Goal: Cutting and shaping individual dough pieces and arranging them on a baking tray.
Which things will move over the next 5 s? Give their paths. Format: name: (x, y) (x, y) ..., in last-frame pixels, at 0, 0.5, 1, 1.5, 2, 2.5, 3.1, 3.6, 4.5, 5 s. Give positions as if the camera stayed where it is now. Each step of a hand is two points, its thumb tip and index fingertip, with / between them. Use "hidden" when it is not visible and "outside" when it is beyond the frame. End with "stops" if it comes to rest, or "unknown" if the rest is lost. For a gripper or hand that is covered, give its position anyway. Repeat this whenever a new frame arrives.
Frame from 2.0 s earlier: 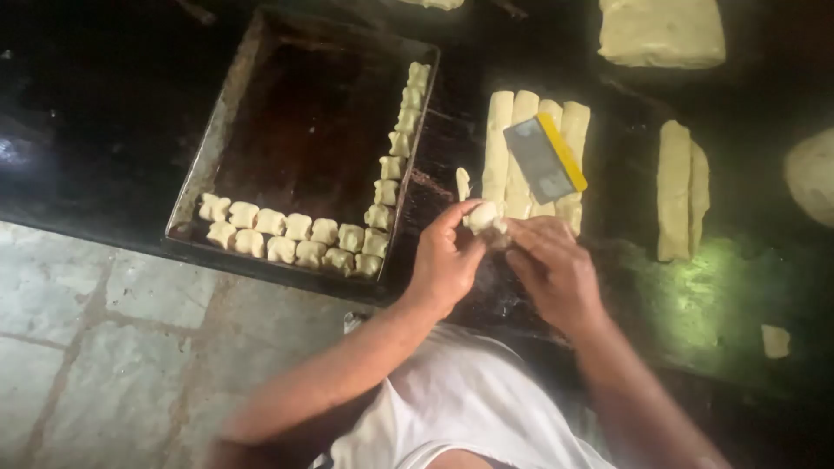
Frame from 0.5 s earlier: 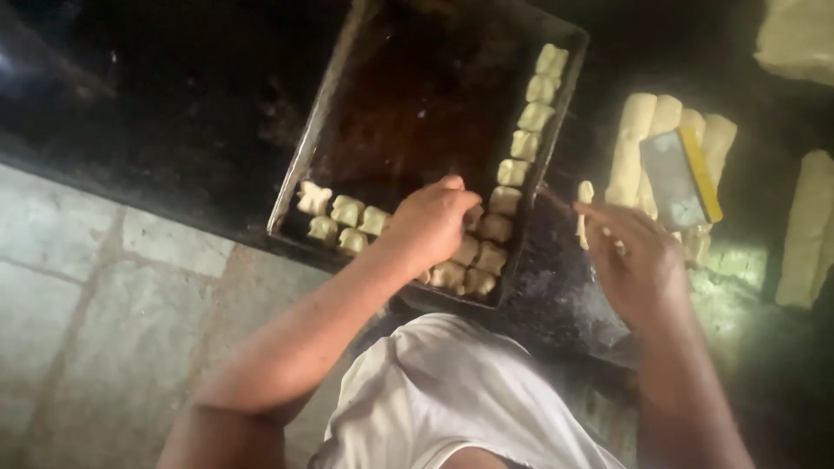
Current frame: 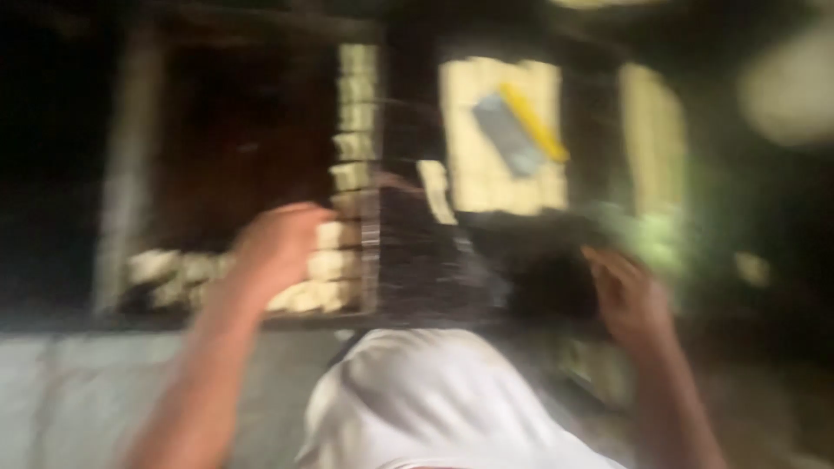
yellow-handled dough scraper: (519, 129) (519, 129) (519, 129) (528, 123) (480, 90) stops
dough scrap lump: (752, 268) (748, 295) (447, 168) stops
long dough strip: (546, 133) (546, 133) (546, 133) (546, 133) (553, 128) (715, 275) (715, 258) (696, 261) (622, 249) (606, 253)
left hand: (311, 227)/(330, 216) (420, 235)/(426, 206) (374, 253)/(373, 226) (343, 259)/(338, 233) (475, 247)/(472, 221) (606, 264)/(622, 236) (637, 260)/(634, 250) (609, 257)/(605, 253) (508, 257)/(502, 243) (417, 251)/(412, 233)
right hand: (598, 270)/(593, 253) (747, 299)/(761, 308) (465, 195)/(456, 171) (523, 103)/(543, 80) (561, 78)/(570, 58) (774, 289)/(770, 264) (697, 282)/(711, 253) (644, 282)/(661, 248) (525, 292)/(520, 255) (517, 188)/(530, 167)

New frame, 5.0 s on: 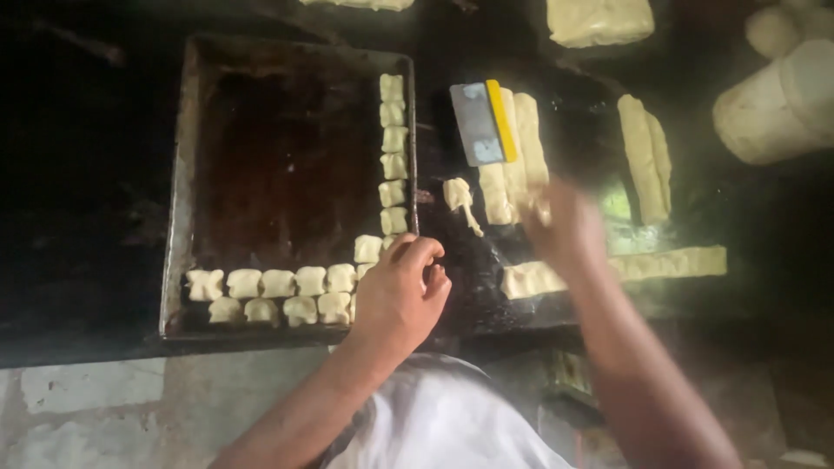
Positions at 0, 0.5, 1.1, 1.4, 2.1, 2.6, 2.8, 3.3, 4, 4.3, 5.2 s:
yellow-handled dough scraper: (483, 122) (581, 165) (620, 269) (633, 250) (693, 155) (462, 115) stops
small dough piece: hidden hidden (536, 275) (540, 267) (546, 268) (545, 286) (523, 288) (456, 175) (518, 240) (528, 251) (533, 280)
left hand: (443, 270)/(438, 254) (457, 290)/(455, 267) (517, 269)/(514, 247) (517, 265)/(512, 249) (540, 270)/(531, 249) (540, 288)/(533, 268) (520, 299)/(518, 262) (461, 186)/(452, 183) (541, 266)/(533, 247) (521, 251)/(533, 238) (546, 288)/(536, 256)
right hand: (523, 206)/(533, 187) (574, 173)/(594, 148) (625, 264)/(631, 247) (645, 252)/(656, 242) (718, 145)/(740, 121) (561, 285)/(542, 273) (531, 273)/(521, 263) (463, 235)/(458, 224) (533, 240)/(532, 220) (537, 294)/(544, 262) (535, 263)/(540, 254)

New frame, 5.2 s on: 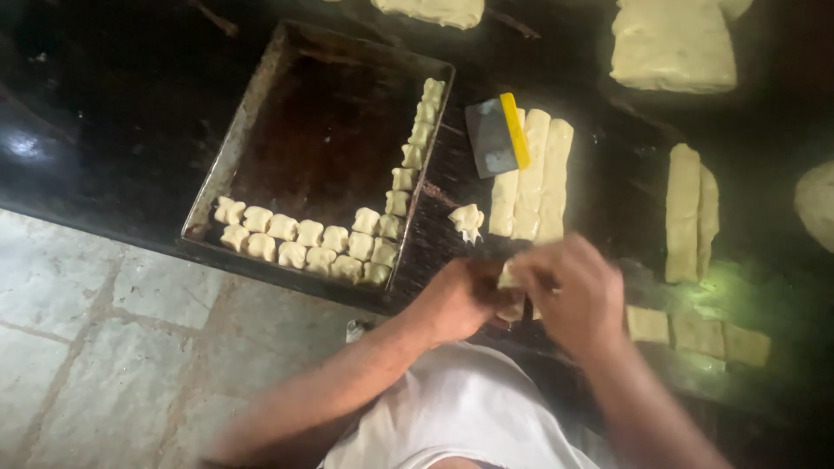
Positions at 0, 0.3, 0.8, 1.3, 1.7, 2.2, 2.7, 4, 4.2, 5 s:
small dough piece: (511, 285) (499, 257) (473, 242) (464, 240) (481, 246) (486, 286) (482, 279) (353, 220) (354, 215) hidden
tiny dough scrap: hidden hidden (500, 318) (493, 297) (489, 282) (483, 264) stops
left hand: (519, 294)/(521, 266) (501, 273)/(511, 269) (477, 243)/(481, 229) (466, 238)/(462, 223) (483, 252)/(481, 237) (484, 276)/(476, 234) (401, 227)/(402, 196) (351, 214)/(356, 221) (348, 215)/(356, 215) (377, 228)/(384, 210)
right hand: (517, 271)/(522, 261) (510, 292)/(512, 278) (512, 327)/(510, 319) (504, 296)/(504, 253) (495, 286)/(498, 284) (505, 289)/(506, 257) (491, 290)/(501, 262) (523, 246)/(522, 235) (579, 269)/(580, 255) (609, 288)/(610, 276)

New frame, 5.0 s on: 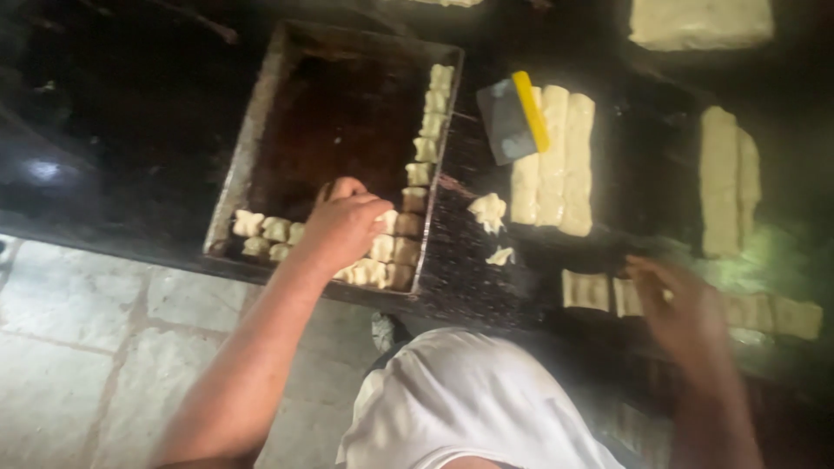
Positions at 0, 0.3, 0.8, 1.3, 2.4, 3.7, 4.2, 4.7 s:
small dough piece: (585, 290) (585, 290) (506, 275) (477, 167) (513, 235) (550, 255) (521, 249) (495, 272)
left hand: (384, 228)/(390, 208) (400, 221)/(402, 193) (501, 288)/(503, 282) (480, 182)/(477, 171) (514, 240)/(514, 236) (542, 274)/(532, 267) (516, 268)/(537, 244) (486, 270)/(478, 235)
right hand: (637, 271)/(636, 258) (608, 285)/(613, 265) (516, 277)/(521, 264) (497, 225)/(494, 208) (539, 287)/(526, 268) (556, 256)/(550, 222) (529, 288)/(536, 270) (503, 272)/(493, 244)

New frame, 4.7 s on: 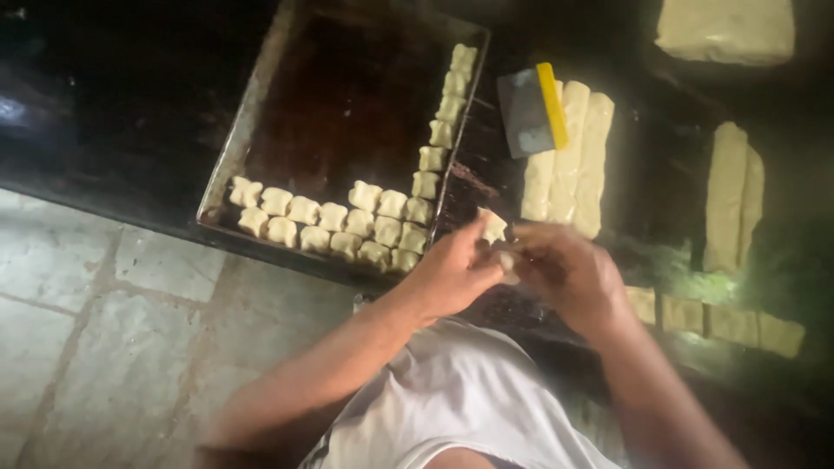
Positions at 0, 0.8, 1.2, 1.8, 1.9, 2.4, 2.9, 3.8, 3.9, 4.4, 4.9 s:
small dough piece: (508, 266) (448, 230) (338, 187) (346, 192) (350, 190) (346, 188) stops
small dough piece: (640, 305) (640, 305) (640, 305) (640, 305) (640, 305) (640, 305) (630, 303) (517, 239) (529, 254) (536, 272) (562, 267)
tiny dough scrap: (524, 250) (524, 250) (524, 250) (524, 250) (524, 250) (524, 250) (524, 250) (546, 270) hidden hidden hidden
left hand: (500, 263)/(493, 226) (295, 190)/(286, 157) (332, 179)/(335, 156) (345, 192)/(354, 182) (348, 193)/(357, 184) (363, 197)/(367, 183) (480, 234)/(481, 207) (509, 244)/(514, 234) (528, 269)/(528, 266) (528, 250)/(547, 260) (551, 279)/(539, 272)
right hand: (518, 266)/(511, 237) (468, 247)/(473, 199) (397, 194)/(390, 167) (552, 254)/(549, 241) (569, 258)/(570, 245) (644, 276)/(645, 264) (638, 308)/(648, 294) (559, 271)/(553, 260) (549, 258)/(552, 245) (525, 309)/(542, 263) (567, 270)/(560, 258)

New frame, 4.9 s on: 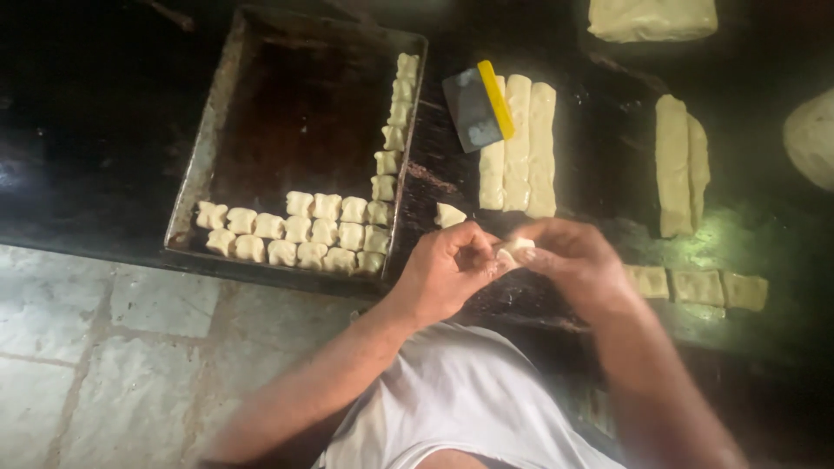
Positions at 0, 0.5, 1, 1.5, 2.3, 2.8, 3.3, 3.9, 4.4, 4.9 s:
small dough piece: (513, 251) (489, 241) (487, 267) (488, 269) (271, 197) (295, 202) (264, 198) stops
small dough piece: (648, 281) (648, 281) (648, 281) (648, 281) (648, 281) (648, 281) (648, 281) (520, 265) (507, 260) (480, 249)
left hand: (505, 265)/(494, 259) (488, 259)/(498, 232) (488, 274)/(482, 266) (392, 226)/(391, 200) (231, 210)/(219, 188) (290, 205)/(299, 193) (270, 182)/(269, 150) (521, 277)/(532, 272) (495, 262)/(501, 256) (470, 259)/(488, 246)
right hand: (522, 255)/(517, 244) (500, 281)/(501, 253) (502, 274)/(490, 246) (509, 267)/(507, 256) (302, 208)/(299, 190) (443, 233)/(438, 216) (683, 268)/(684, 249) (539, 269)/(537, 253) (511, 261)/(511, 242) (508, 273)/(490, 258)

